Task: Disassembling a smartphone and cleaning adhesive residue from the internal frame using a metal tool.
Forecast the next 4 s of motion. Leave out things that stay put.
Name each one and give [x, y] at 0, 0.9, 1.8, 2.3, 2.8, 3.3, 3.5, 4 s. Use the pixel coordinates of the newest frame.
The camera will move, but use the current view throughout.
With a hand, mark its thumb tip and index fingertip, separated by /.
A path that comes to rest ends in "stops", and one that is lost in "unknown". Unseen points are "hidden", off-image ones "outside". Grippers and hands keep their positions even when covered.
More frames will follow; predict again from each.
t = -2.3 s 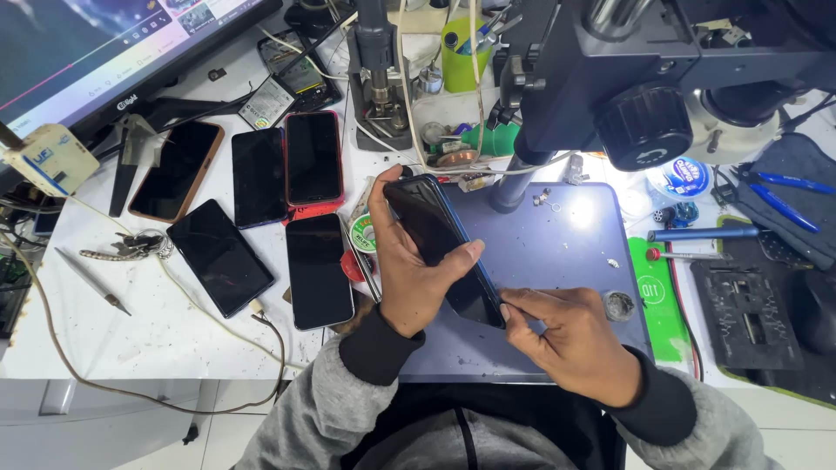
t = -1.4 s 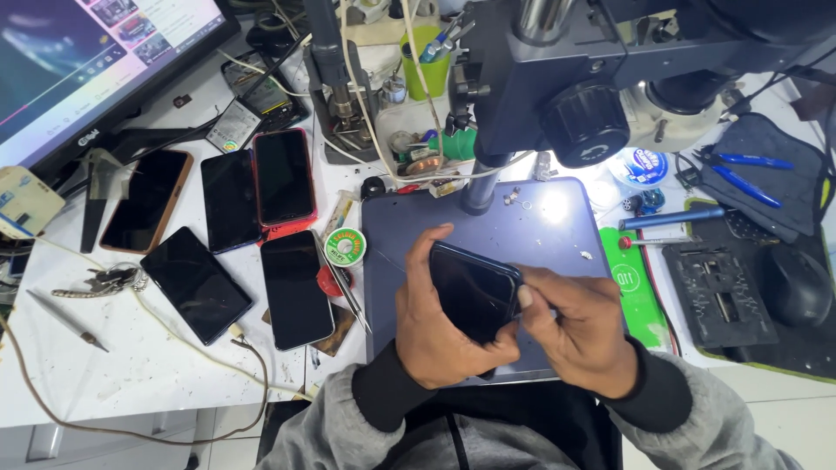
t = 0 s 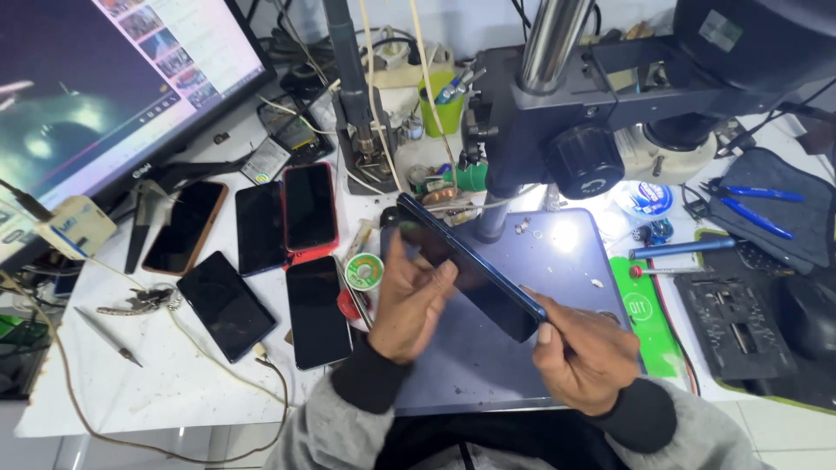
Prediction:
smartphone body: [468, 270] [427, 287] [460, 303] [453, 301] [449, 306] [470, 319] stops
blue phone back cover: [475, 257] [441, 276] [467, 286] [460, 295] [453, 302] [470, 319] stops
left hand: [453, 267]/[422, 218] [451, 279]/[380, 214] [469, 304]/[415, 225] [407, 270]/[431, 229] [388, 262]/[463, 245] [419, 256]/[497, 262] [423, 258]/[495, 265] [436, 265]/[496, 266]
right hand: [548, 325]/[537, 291] [499, 331]/[498, 319] [508, 304]/[495, 290] [461, 342]/[465, 283] [450, 357]/[459, 290] [501, 271]/[488, 268] [502, 270]/[489, 268] [504, 274]/[493, 279]

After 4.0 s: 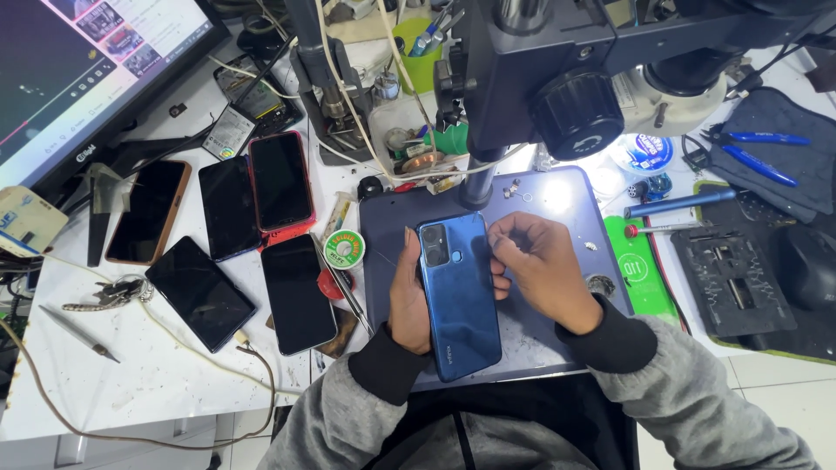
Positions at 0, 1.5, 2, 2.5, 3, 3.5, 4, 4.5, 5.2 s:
smartphone body: [458, 296] [451, 293] [439, 284] [430, 283] [435, 277] [378, 261] [382, 257] [355, 252] [372, 256]
blue phone back cover: [458, 296] [450, 293] [464, 272] [451, 262] [479, 241] [494, 251] [495, 246] [491, 266] [492, 288]
SIM card tray: hidden [491, 233] [518, 236] [542, 239] stops
left hand: [417, 239]/[482, 236] [394, 223]/[479, 226] [442, 233]/[449, 225] [429, 226]/[434, 225] [432, 240]/[436, 238] [349, 222]/[387, 188] [353, 215]/[387, 189] [321, 213]/[355, 182] [333, 208]/[371, 189]
right hand: [491, 245]/[479, 250] [502, 221]/[512, 226] [505, 267]/[502, 264] [540, 259]/[546, 259] [537, 275]/[526, 255] [559, 262]/[547, 248] [560, 263]/[549, 239] [541, 270]/[528, 259] [531, 283]/[512, 274]

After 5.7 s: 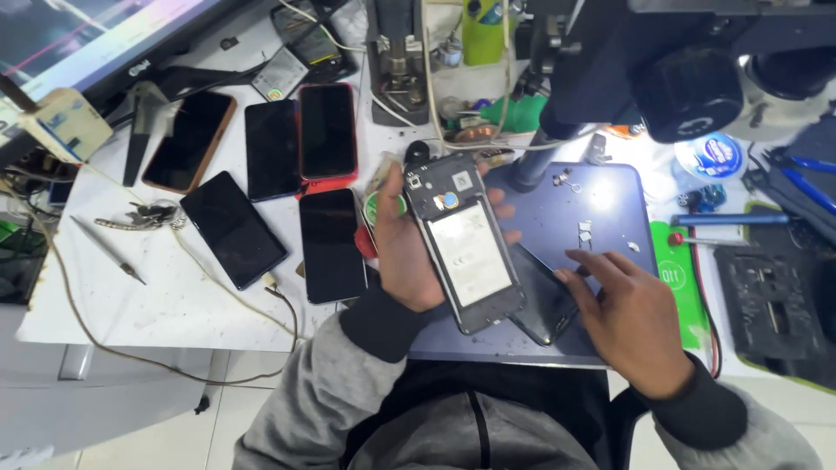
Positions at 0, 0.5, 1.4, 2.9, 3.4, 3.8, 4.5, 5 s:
smartphone body: [464, 244] [486, 245] [484, 262] [493, 317] stops
metal tool with red cap: [707, 240] [707, 240] [707, 240] [608, 297] [590, 300] [583, 300] [587, 302] [596, 299]
left hand: [394, 170]/[486, 169] [425, 189]/[526, 184] [434, 200]/[517, 212] [460, 249]/[541, 275] [460, 253]/[538, 276] [469, 258]/[541, 276] [463, 261]/[539, 272] [460, 259]/[541, 270]
right hand: [563, 276]/[566, 255] [515, 294]/[500, 285] outside [585, 309]/[615, 292] [563, 306]/[607, 300] [581, 318]/[604, 318] [591, 322]/[585, 287] [599, 318]/[592, 292]

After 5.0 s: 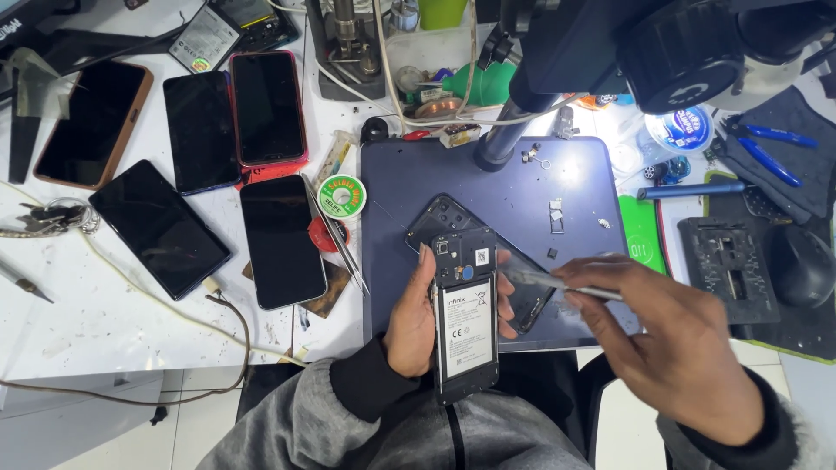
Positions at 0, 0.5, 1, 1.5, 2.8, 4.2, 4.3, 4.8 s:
smartphone body: [465, 315] [466, 313] [466, 317] [471, 322] [468, 315] [473, 321] [474, 321] [483, 326]
left hand: [424, 249]/[510, 256] [421, 247]/[509, 252] [425, 249]/[508, 251] [439, 255]/[515, 260] [428, 249]/[513, 252] [440, 255]/[513, 270] [441, 257]/[515, 268] [457, 264]/[510, 260]
right hand: [574, 306]/[566, 279] [569, 298]/[565, 282] [573, 281]/[577, 267] [574, 296]/[581, 286] [563, 291]/[557, 277] [568, 305]/[567, 266] [567, 305]/[559, 275] [571, 290]/[573, 259]

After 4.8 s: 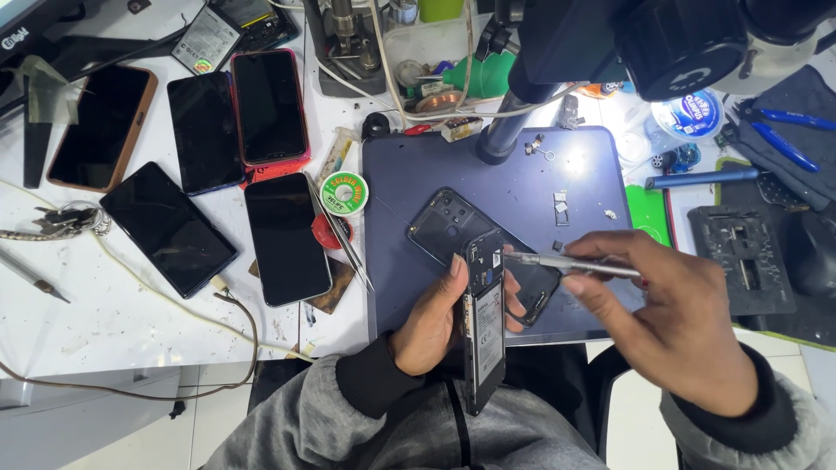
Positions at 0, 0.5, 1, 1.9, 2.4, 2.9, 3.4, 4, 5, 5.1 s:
smartphone body: [485, 320] [488, 324] [467, 317] [471, 320] stops
left hand: [457, 259]/[511, 254] [467, 262]/[503, 269] [427, 245]/[507, 242] [438, 248]/[519, 299] [442, 251]/[518, 261] [438, 250]/[517, 261] [431, 250]/[515, 248] [437, 251]/[520, 252] stops
right hand: [571, 283]/[574, 252] [583, 265]/[581, 249] [573, 270]/[568, 256] [573, 273]/[591, 258] [577, 282]/[584, 243] [578, 281]/[575, 255] [565, 291]/[562, 271] [587, 269]/[593, 257] [584, 277]/[595, 239] [593, 275]/[586, 241]

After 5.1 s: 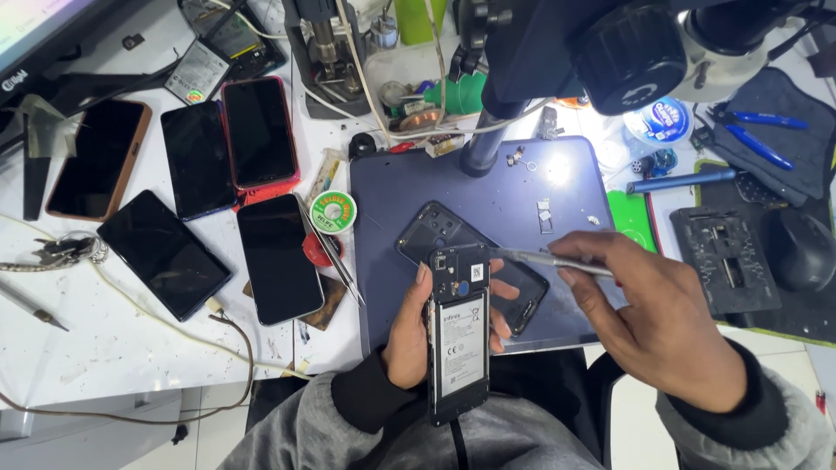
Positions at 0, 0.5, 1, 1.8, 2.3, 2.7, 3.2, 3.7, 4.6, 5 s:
metal tool with red cap: [559, 261] [565, 260] [552, 275] [547, 280] [563, 279] [555, 280] [570, 274] [555, 277] [561, 285] [557, 285]
left hand: [422, 265]/[504, 263] [423, 266]/[503, 264] [424, 268]/[498, 257] [435, 274]/[502, 310] [443, 273]/[503, 284] [439, 273]/[501, 309] [436, 271]/[505, 284] [436, 271]/[512, 278] [446, 276]/[511, 284] [446, 276]/[511, 283]
right hand: [570, 279]/[561, 247] [560, 280]/[571, 245] [545, 290]/[537, 273] [554, 294]/[579, 286] [562, 290]/[563, 279] [559, 296]/[552, 268] [564, 288]/[571, 264] [554, 290]/[544, 275] [556, 295]/[569, 285] [558, 294]/[566, 283]

